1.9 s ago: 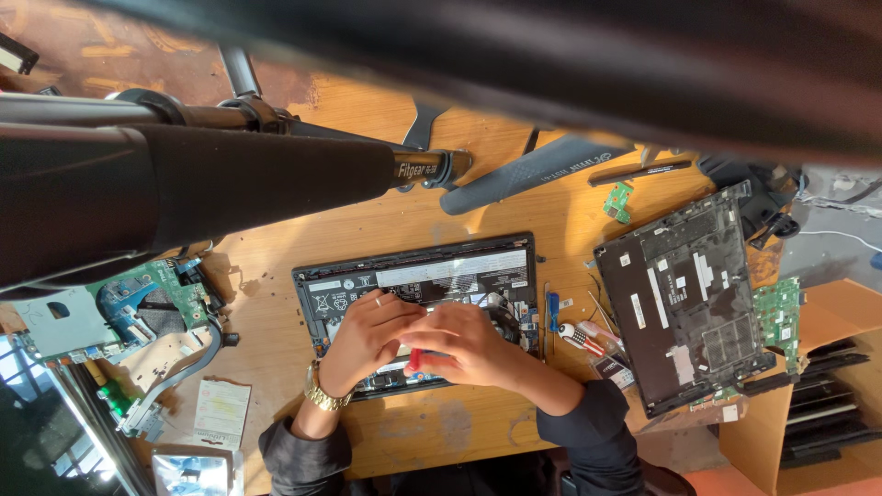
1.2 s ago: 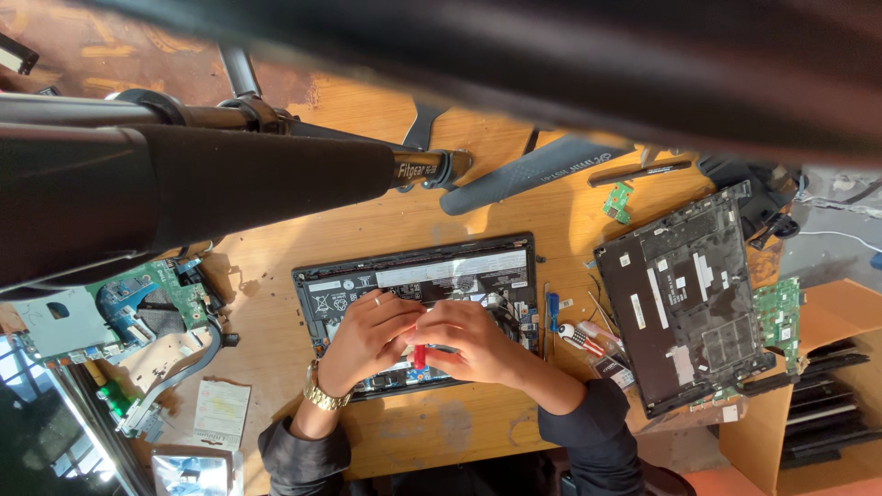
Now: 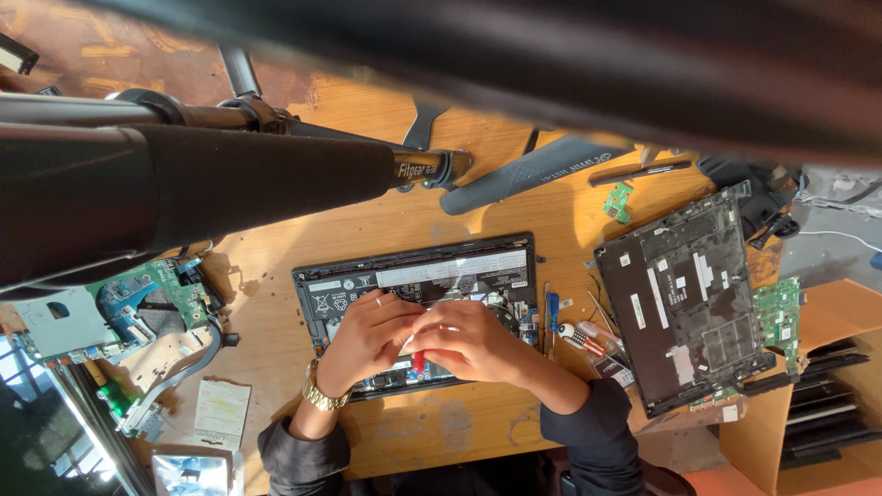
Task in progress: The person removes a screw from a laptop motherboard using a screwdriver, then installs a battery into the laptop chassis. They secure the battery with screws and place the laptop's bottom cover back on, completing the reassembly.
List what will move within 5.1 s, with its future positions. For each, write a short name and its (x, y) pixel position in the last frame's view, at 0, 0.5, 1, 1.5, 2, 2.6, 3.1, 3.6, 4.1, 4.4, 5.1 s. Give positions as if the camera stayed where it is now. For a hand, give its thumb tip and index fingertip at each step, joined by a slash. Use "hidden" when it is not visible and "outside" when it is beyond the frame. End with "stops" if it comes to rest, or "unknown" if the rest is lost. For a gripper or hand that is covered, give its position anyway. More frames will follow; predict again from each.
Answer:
red-handled screwdriver: (418, 358) (420, 358) (419, 358) (407, 357) (405, 343) (405, 343) (406, 345) (337, 381) (328, 357) (334, 359) hidden
left hand: (406, 334)/(418, 323) (412, 335)/(416, 323) (403, 335)/(415, 321) (413, 336)/(417, 323) (407, 334)/(420, 322) (405, 332)/(420, 320) (408, 333)/(422, 321) (362, 351)/(369, 348) (359, 337)/(351, 332) (356, 339)/(352, 329) (376, 332)/(373, 322)
right hand: (419, 358)/(413, 345) (420, 358)/(410, 347) (421, 357)/(410, 347) (421, 355)/(410, 345) (501, 278)/(513, 271) (503, 272)/(520, 254) (499, 274)/(515, 250) (504, 270)/(515, 253) (434, 340)/(441, 325) (353, 372)/(352, 348) (374, 365)/(353, 352)

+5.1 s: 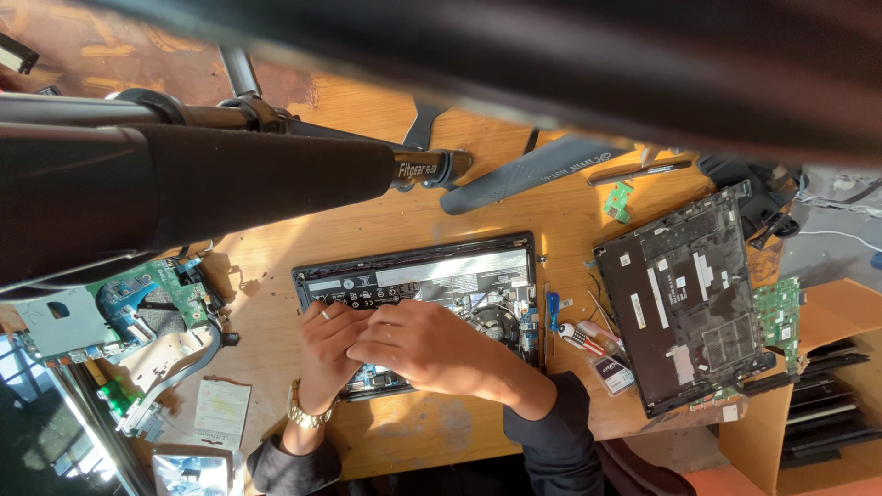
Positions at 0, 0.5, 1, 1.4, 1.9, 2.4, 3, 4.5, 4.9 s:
right hand: (374, 364)/(353, 350) (365, 372)/(361, 353) (372, 365)/(364, 357) (373, 369)/(367, 357) (370, 370)/(368, 355) (373, 373)/(368, 350) (375, 377)/(364, 355) (369, 369)/(379, 342) (372, 368)/(374, 347)

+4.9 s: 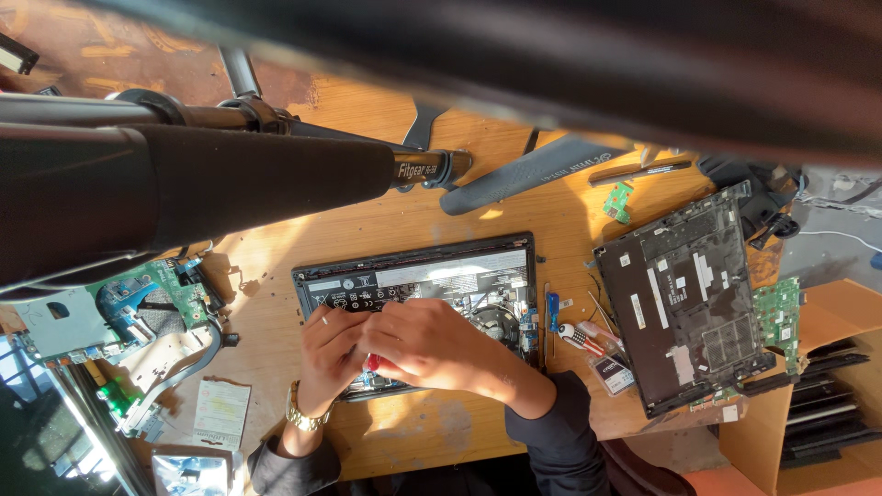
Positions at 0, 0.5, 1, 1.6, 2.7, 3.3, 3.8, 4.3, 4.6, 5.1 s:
red-handled screwdriver: (372, 361) (365, 357) (367, 359) (369, 361) (360, 361) (360, 364) (345, 369) (331, 364) stops
left hand: (373, 341)/(370, 325) (366, 336)/(365, 331) (368, 342)/(372, 323) (369, 342)/(370, 325) (371, 343)/(367, 330) (372, 345)/(370, 330) (354, 343)/(348, 332) (323, 337)/(324, 330) stops
right hand: (372, 369)/(373, 348) (374, 372)/(362, 346) (380, 366)/(365, 357) (365, 378)/(369, 353) (369, 370)/(359, 348) (388, 355)/(343, 348) (348, 360)/(340, 354) (337, 358)/(320, 346) (337, 361)/(323, 347) (321, 371)/(316, 356)

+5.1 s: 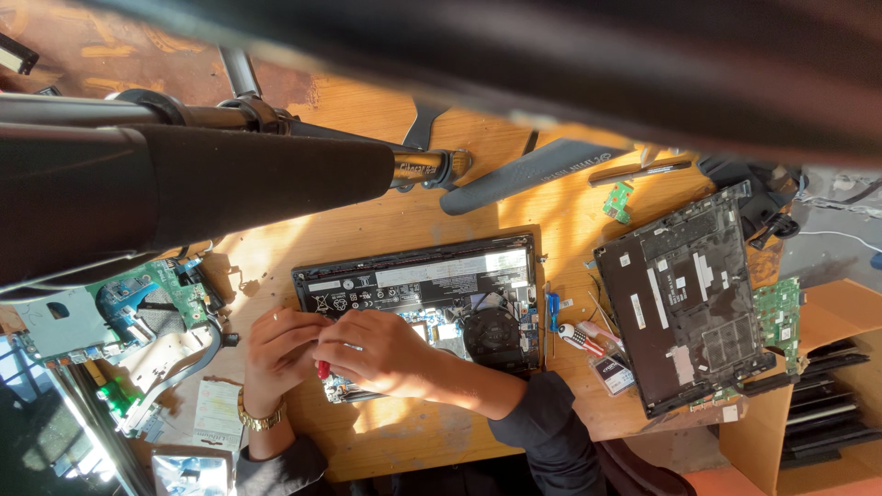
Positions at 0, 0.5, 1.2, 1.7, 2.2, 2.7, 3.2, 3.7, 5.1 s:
left hand: (325, 343)/(321, 331) (324, 342)/(319, 332) (330, 338)/(327, 327) (327, 337)/(325, 329) (325, 341)/(327, 326) (323, 341)/(329, 327) (282, 299)/(291, 289) (296, 301)/(293, 283) (289, 296)/(297, 277)
right hand: (320, 371)/(314, 356) (314, 378)/(318, 359) (320, 378)/(328, 362) (328, 378)/(333, 360) (333, 375)/(318, 363) (332, 368)/(324, 360) (324, 334)/(317, 319) (286, 326)/(281, 315) (258, 325)/(251, 307)

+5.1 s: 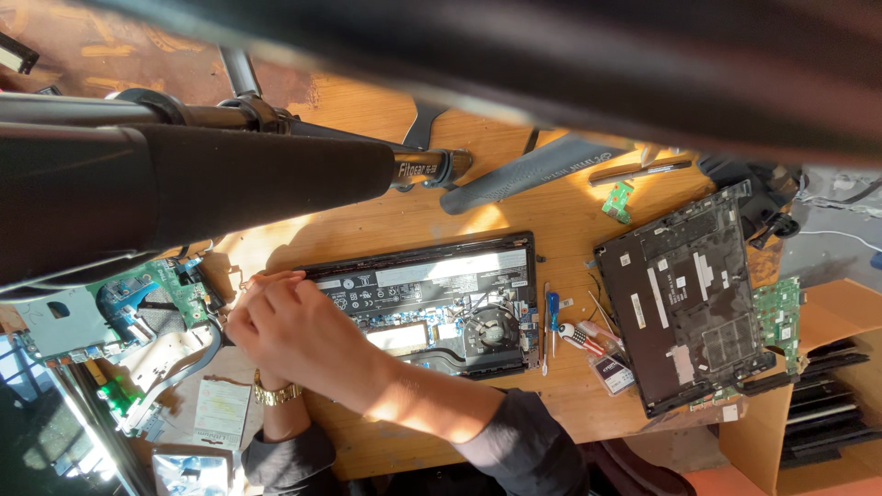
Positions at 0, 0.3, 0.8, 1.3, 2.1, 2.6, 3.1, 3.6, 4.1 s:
red-handled screwdriver: hidden hidden hidden (289, 297) hidden hidden hidden hidden (379, 391)
left hand: (290, 296)/(298, 276) (307, 289)/(295, 280) (302, 297)/(296, 284) (300, 287)/(290, 290) (301, 290)/(297, 281) (304, 277)/(302, 275) (295, 281)/(294, 279) (295, 279)/(296, 279) (307, 280)/(300, 278)
right hand: (258, 324)/(252, 306) (271, 307)/(285, 303) (279, 309)/(280, 297) (286, 300)/(285, 300) (272, 316)/(271, 292) (267, 304)/(287, 289) (305, 305)/(316, 298) (271, 304)/(289, 301) (383, 404)/(385, 391)

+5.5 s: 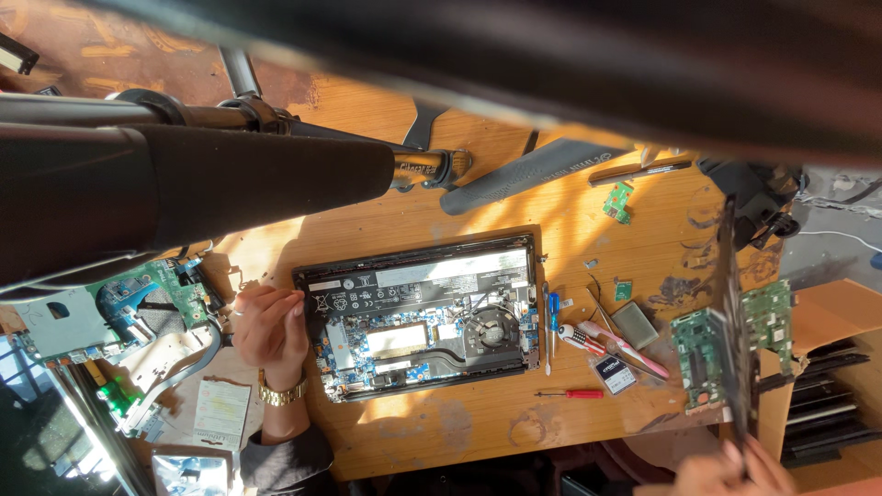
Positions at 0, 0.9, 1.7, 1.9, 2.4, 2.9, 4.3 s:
black laptop bottom cover: (733, 331) (450, 455) (421, 338) (421, 331) (421, 326) (420, 323) (424, 319)
left hand: (299, 296)/(294, 294) (329, 479)/(321, 439) (313, 326)/(294, 291) (315, 312)/(295, 277) (317, 297)/(298, 267) (334, 302)/(308, 268) (381, 386)/(391, 292)
right hand: (730, 436)/(735, 440) (566, 444)/(578, 432) (477, 282)/(484, 276) (470, 269)/(475, 260) (462, 273)/(465, 246) (491, 296)/(500, 262) (519, 326)/(498, 283)

